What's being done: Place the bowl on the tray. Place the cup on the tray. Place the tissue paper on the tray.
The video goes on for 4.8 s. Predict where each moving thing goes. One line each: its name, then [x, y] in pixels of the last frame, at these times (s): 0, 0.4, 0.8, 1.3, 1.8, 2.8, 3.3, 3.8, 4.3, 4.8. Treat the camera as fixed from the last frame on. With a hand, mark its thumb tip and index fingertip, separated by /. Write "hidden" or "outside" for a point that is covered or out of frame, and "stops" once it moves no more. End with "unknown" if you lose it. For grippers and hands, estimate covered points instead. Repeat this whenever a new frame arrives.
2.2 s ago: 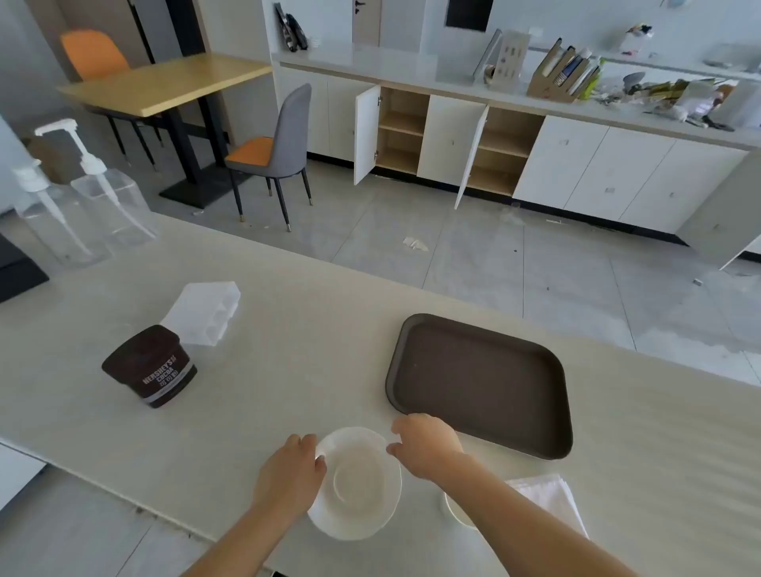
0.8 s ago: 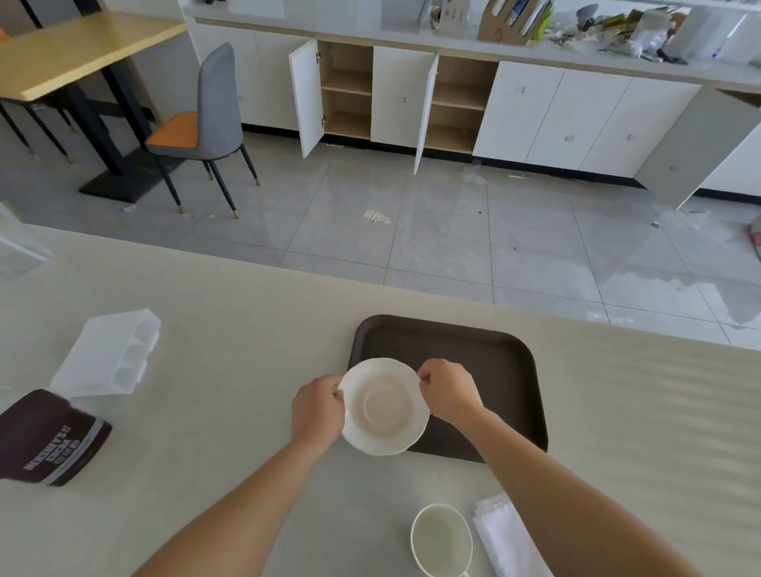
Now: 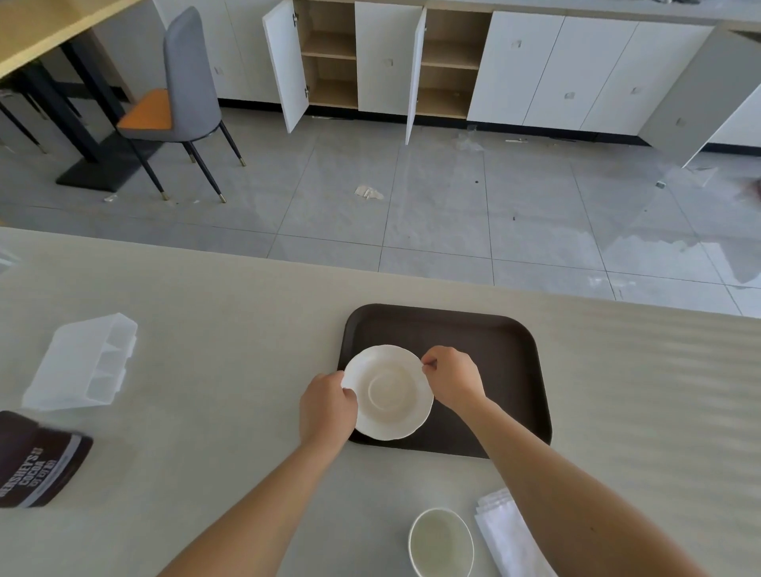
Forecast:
white cup with handle: [441, 544] [441, 544] [441, 544] [441, 544] [439, 532] [461, 407] stops
folded white tissue paper: [514, 535] [514, 535] [514, 535] [514, 535] [514, 535] [514, 535] [514, 535] [514, 535] [534, 552] [553, 557]
left hand: [334, 395]/[341, 398] [340, 402]/[338, 391] [321, 420]/[325, 400] [322, 454]/[307, 425] [321, 452]/[306, 419] stops
right hand: [434, 367]/[422, 370] [438, 372]/[417, 373] [449, 388]/[438, 380] [467, 565]/[476, 561] [473, 548]/[474, 557] [496, 417]/[493, 424] [492, 415]/[492, 412] [561, 498]/[564, 485] [544, 526]/[560, 524] [561, 537]/[579, 548]

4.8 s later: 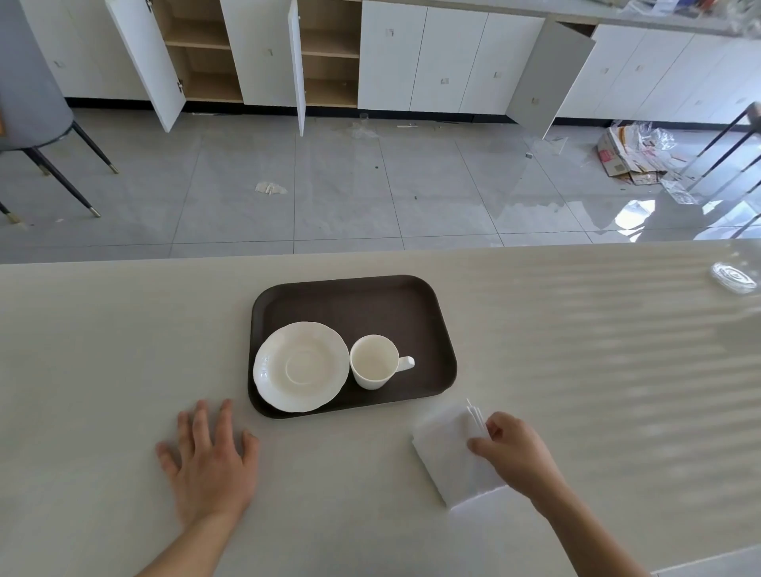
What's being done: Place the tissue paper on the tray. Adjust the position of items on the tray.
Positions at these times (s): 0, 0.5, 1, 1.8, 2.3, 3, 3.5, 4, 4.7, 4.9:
white shallow bowl: [301, 366] [301, 366] [301, 366] [301, 366] [301, 366] [301, 366] [301, 366] [301, 366] [295, 332] [294, 323]
folded white tissue paper: [459, 454] [485, 369] [444, 333] [438, 343] [431, 343] [416, 328] stops
right hand: [472, 444]/[487, 449] [495, 367]/[518, 341] [457, 343]/[481, 326] [454, 359]/[474, 345] [456, 343]/[463, 334] [380, 305]/[382, 305] [326, 323]/[333, 319] [329, 327]/[325, 328] [334, 306]/[331, 308] [337, 304]/[331, 306]

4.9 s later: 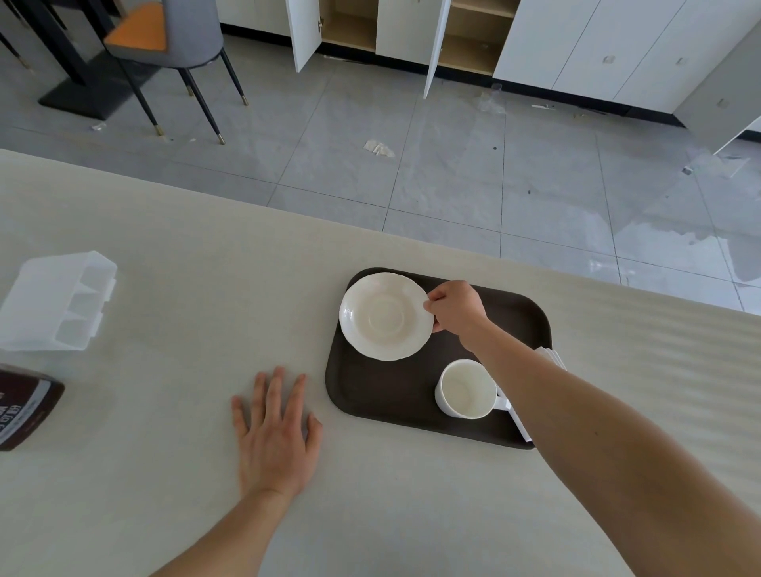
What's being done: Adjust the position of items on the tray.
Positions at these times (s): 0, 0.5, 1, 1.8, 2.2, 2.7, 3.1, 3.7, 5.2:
white cup with handle: [466, 389] [466, 389] [466, 389] [466, 389] [465, 389] [465, 364] [467, 338] [465, 319] [465, 314]
right hand: [434, 306]/[428, 307] [434, 304]/[427, 305] [430, 308]/[429, 306] [509, 347]/[489, 340] [492, 399]/[488, 397] [497, 375]/[493, 379] [491, 355]/[490, 364] [472, 337]/[476, 357] [459, 332]/[463, 355]

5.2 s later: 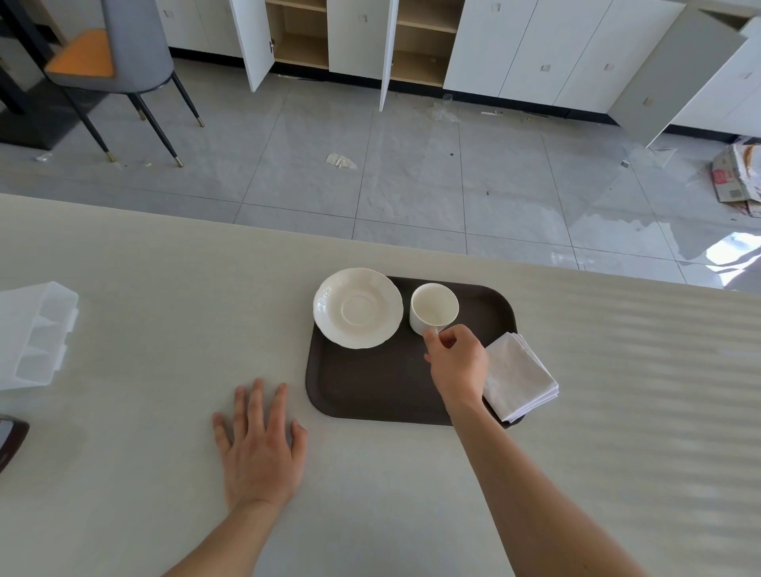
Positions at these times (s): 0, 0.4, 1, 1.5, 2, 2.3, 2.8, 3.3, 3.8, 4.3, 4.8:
folded white tissue paper: [516, 377] [516, 377] [516, 377] [516, 377] [518, 378] [492, 372] [486, 370] [491, 364] [492, 353] [492, 334] [490, 323]
left hand: [290, 428]/[278, 393] [290, 428]/[278, 392] [292, 429]/[279, 394] [394, 410]/[395, 387] [507, 419]/[497, 383] [467, 405]/[468, 383] [446, 401]/[451, 389] [453, 397]/[456, 384] [453, 392]/[460, 391] [455, 379]/[465, 373] [456, 362]/[466, 353]
right hand: [430, 325]/[436, 347] [431, 325]/[437, 346] [467, 353]/[471, 354] [539, 373]/[556, 355] [537, 382]/[538, 385] [506, 382]/[510, 391] [494, 399]/[499, 374] [501, 402]/[505, 381] [504, 387]/[503, 371] [501, 368]/[502, 354] [499, 354]/[499, 341]

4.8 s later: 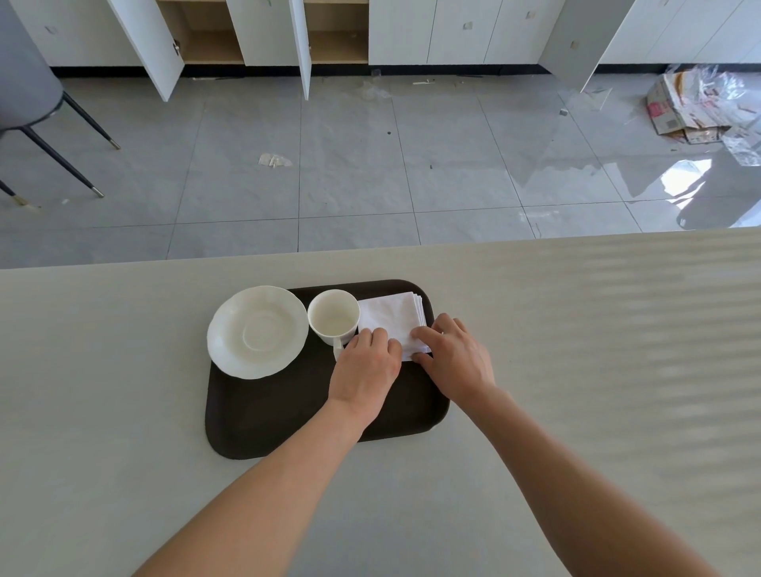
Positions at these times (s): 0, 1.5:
left hand: [370, 370]/[380, 358] [425, 369]/[396, 319]
right hand: [416, 351]/[416, 337] [416, 329]/[412, 296]

